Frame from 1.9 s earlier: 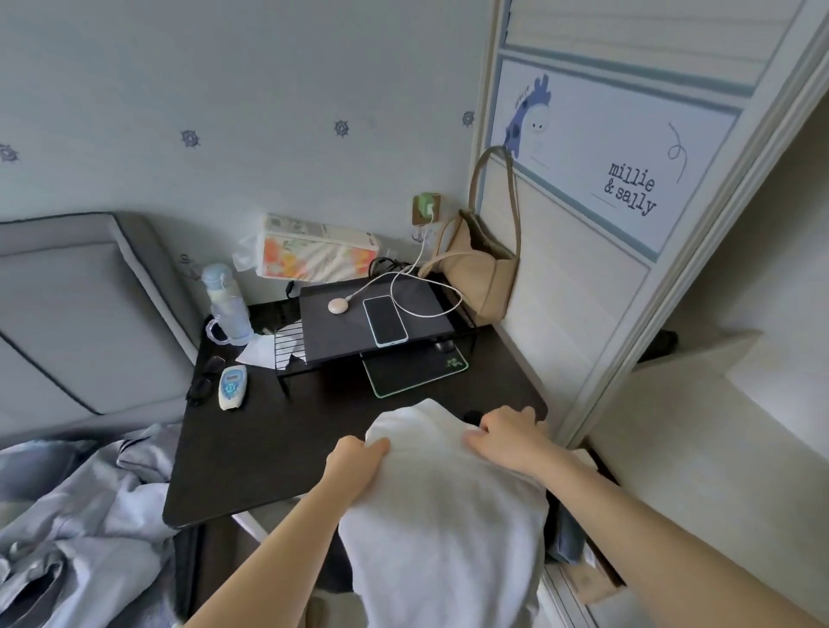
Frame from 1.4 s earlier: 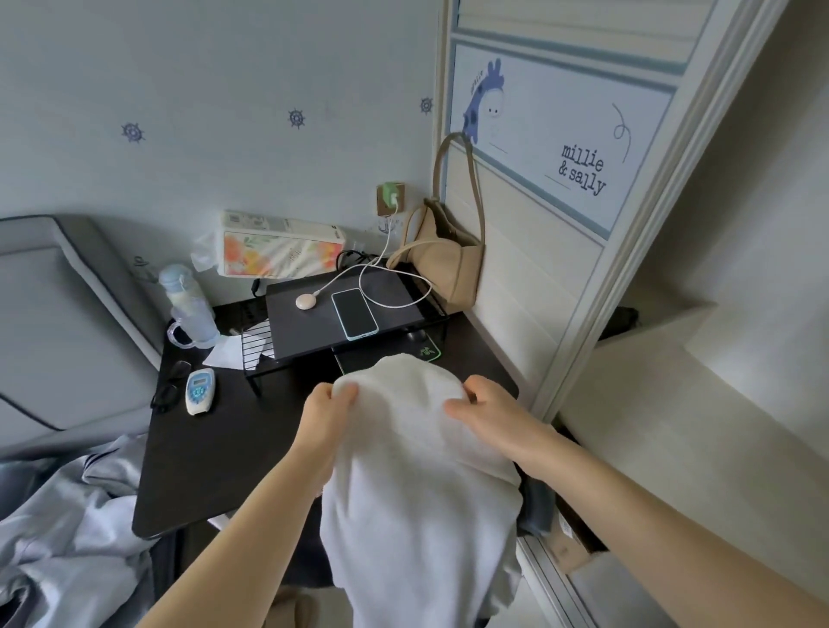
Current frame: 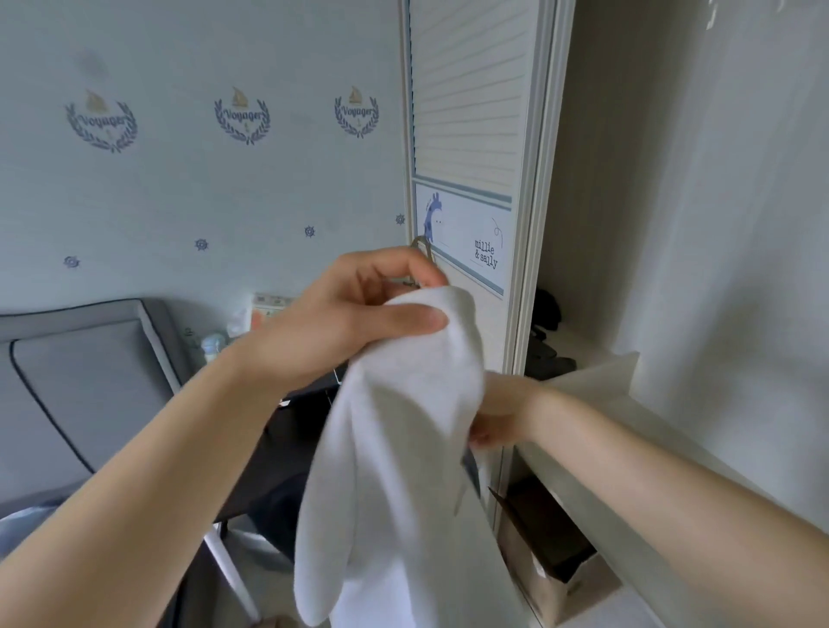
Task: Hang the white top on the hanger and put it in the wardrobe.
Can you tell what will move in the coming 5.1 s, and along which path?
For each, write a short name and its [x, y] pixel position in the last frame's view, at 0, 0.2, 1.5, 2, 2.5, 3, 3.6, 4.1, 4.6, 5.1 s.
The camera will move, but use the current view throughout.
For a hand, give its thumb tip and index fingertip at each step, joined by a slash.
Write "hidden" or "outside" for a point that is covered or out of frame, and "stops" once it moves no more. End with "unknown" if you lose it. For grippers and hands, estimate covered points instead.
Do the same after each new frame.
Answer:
white sweatshirt: [399, 473] [380, 466] [487, 441] [590, 458] [716, 481] [625, 380] [616, 258] [688, 197] [731, 184] [736, 203]
left hand: [446, 324]/[442, 306] [350, 378]/[357, 367] [524, 219]/[542, 242] [590, 336]/[565, 283] [606, 267]/[608, 268] [624, 217]/[616, 232] [690, 128]/[678, 147] [738, 46]/[727, 74] [788, 29]/[778, 55] [806, 51]/[783, 83]
right hand: [449, 420]/[434, 432] [509, 325]/[497, 317] [599, 355]/[625, 360] [690, 256]/[682, 259] [775, 308]/[797, 325] [735, 305]/[729, 308] outside outside outside outside

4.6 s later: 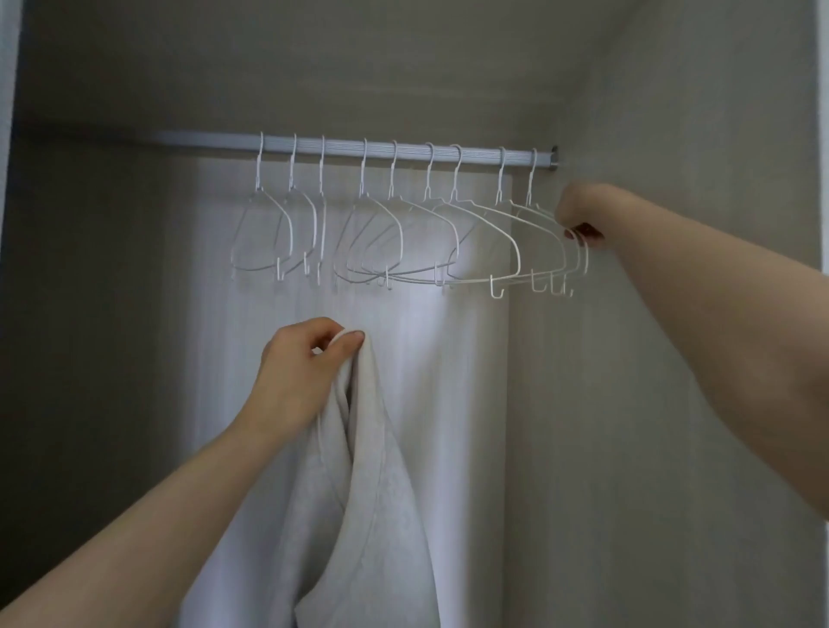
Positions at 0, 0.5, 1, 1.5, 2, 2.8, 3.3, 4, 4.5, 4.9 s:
white sweatshirt: [356, 505] [369, 530] outside outside outside outside outside outside outside outside
white wire hanger: [538, 236] [580, 215] [702, 358] [759, 479] [605, 605] [511, 615] [457, 540] [340, 569] [245, 579] outside
left hand: [352, 329]/[351, 353] [375, 353]/[363, 380] [373, 418]/[345, 461] [373, 461]/[341, 509] [355, 468]/[342, 494] [445, 518]/[397, 565] [404, 461]/[355, 519] [271, 506]/[229, 593] [165, 530]/[131, 600] [352, 610]/outside
right hand: [566, 221]/[567, 236] [592, 185]/[593, 187] [761, 363]/[753, 406] outside outside outside outside outside outside [519, 586]/[512, 614]

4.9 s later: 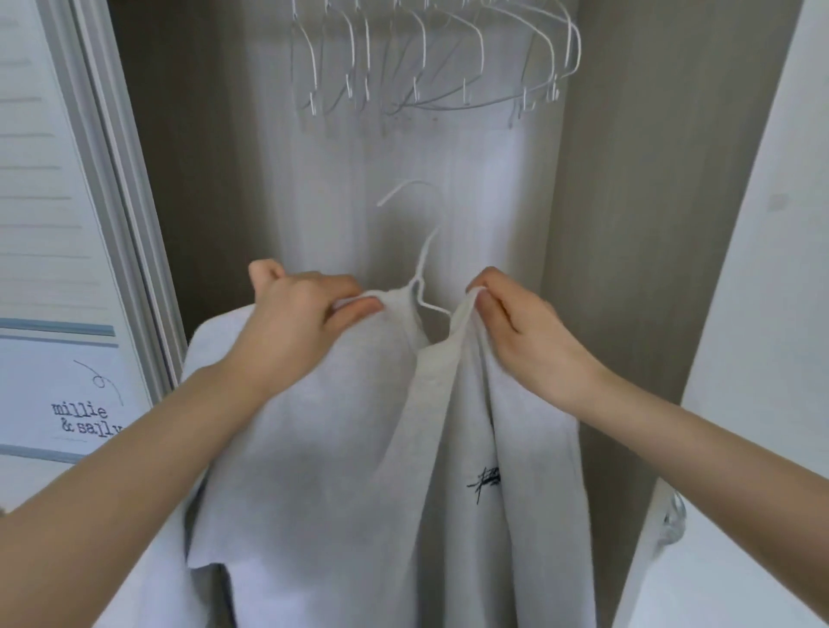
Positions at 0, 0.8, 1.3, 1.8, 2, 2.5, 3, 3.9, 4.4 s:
white sweatshirt: [389, 466] [405, 439] [415, 452] [482, 410] [526, 410] [567, 319] [548, 253] [580, 188] [574, 205]
white wire hanger: [421, 330] [435, 260] [426, 270] [496, 228] [546, 188] [622, 88] outside outside [566, 11]
left hand: [372, 289]/[335, 317] [252, 241]/[255, 261] [277, 272]/[276, 300] [435, 298]/[443, 266] [558, 312]/[563, 278] [572, 318]/[551, 239] [514, 237]/[526, 220] [575, 151]/[572, 141] [576, 184]/[568, 168]
right hand: [479, 291]/[475, 311] [550, 281]/[584, 316] [539, 250]/[545, 293] [592, 221]/[572, 234] [607, 176]/[587, 186] [630, 85]/[628, 107] outside outside outside

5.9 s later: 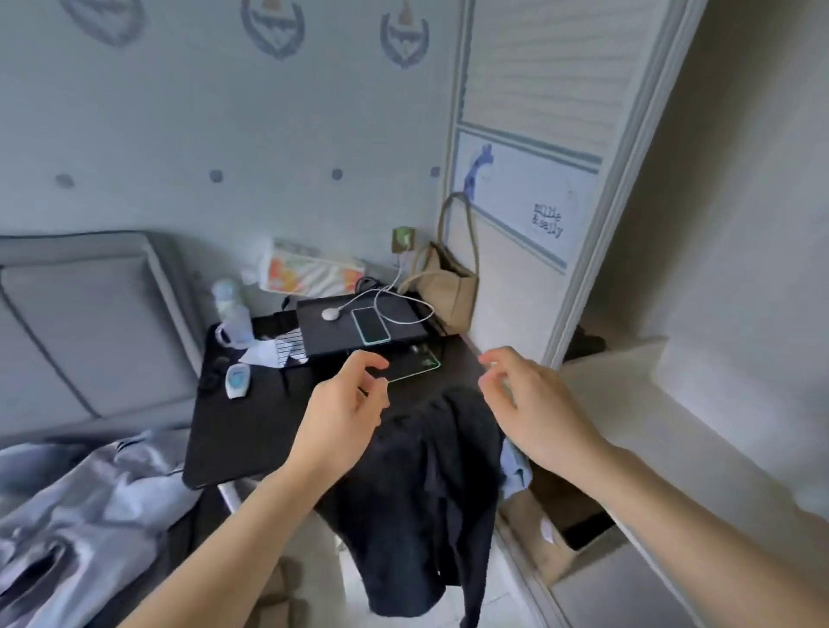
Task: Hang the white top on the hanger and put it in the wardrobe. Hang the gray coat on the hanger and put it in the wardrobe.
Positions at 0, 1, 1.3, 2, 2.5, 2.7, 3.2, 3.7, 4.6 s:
gray coat: [65, 550] [65, 550] [65, 550] outside outside outside outside outside [549, 597]
left hand: [379, 382]/[390, 372] outside outside outside outside outside outside outside [448, 506]/[441, 507]
right hand: [481, 374]/[476, 355] [4, 520]/[14, 525] [7, 530]/[24, 539] [34, 574]/[36, 583] outside outside outside [136, 555]/[143, 579] [726, 414]/[753, 432]

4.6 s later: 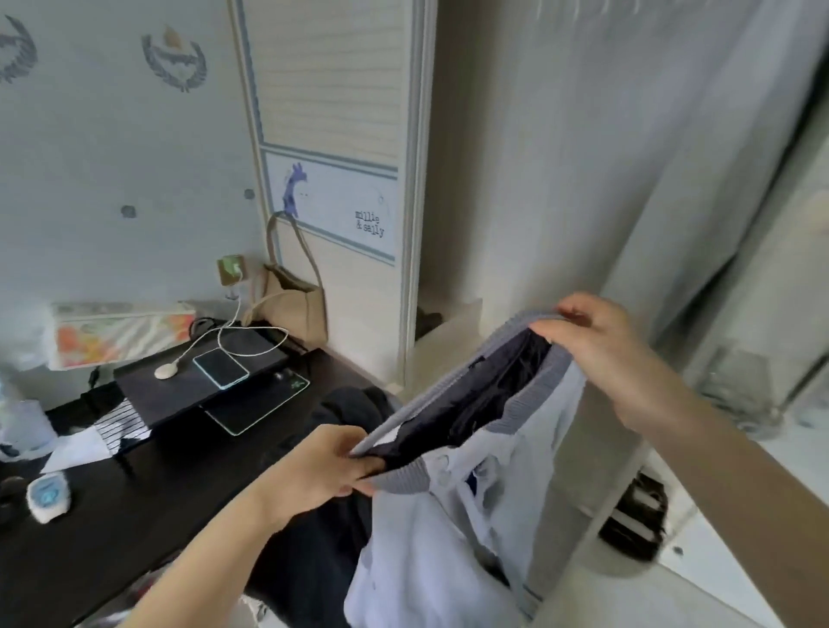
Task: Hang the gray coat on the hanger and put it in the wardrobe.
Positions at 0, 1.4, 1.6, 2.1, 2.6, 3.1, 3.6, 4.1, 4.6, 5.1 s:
gray coat: [466, 499] [545, 249] [539, 226] [538, 181] [549, 180] [561, 182] [566, 184] [577, 211] [581, 259] [570, 292]
white wire hanger: hidden outside outside outside outside outside outside outside [750, 113] [759, 178]
left hand: [375, 464]/[369, 469] [549, 147]/[542, 166] [569, 112]/[564, 130] [564, 78]/[559, 94] [574, 92]/[569, 109] [583, 106]/[575, 123] [586, 110]/[578, 127] [609, 108]/[599, 129] [620, 122]/[606, 142] [609, 150]/[595, 165]
right hand: [526, 316]/[541, 322] [634, 201]/[634, 210] [675, 63]/[677, 67] outside outside outside outside outside outside outside

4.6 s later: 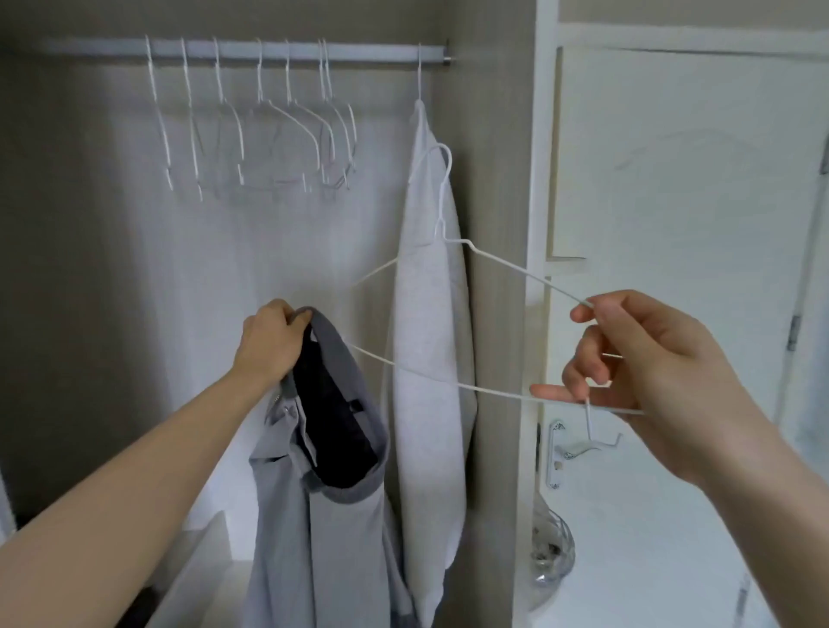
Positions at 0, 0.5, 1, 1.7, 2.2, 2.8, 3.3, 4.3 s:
gray coat: [324, 492] [329, 578] outside outside outside outside outside outside
white wire hanger: [447, 311] [497, 388] [387, 433] [347, 504] [325, 497] [191, 479] [49, 502] [233, 464]
left hand: [303, 307]/[296, 330] [303, 347]/[292, 372] [280, 355]/[263, 378] [242, 400]/[215, 432] [191, 427]/[189, 438] [24, 434]/[7, 499] outside [37, 489]/[38, 512]
right hand: [595, 304]/[573, 328] [695, 373]/[690, 400] [539, 415]/[541, 437] [366, 421]/[379, 489] [333, 439]/[357, 511] outside/[266, 595] [346, 566]/[363, 550] [359, 468]/[388, 484]

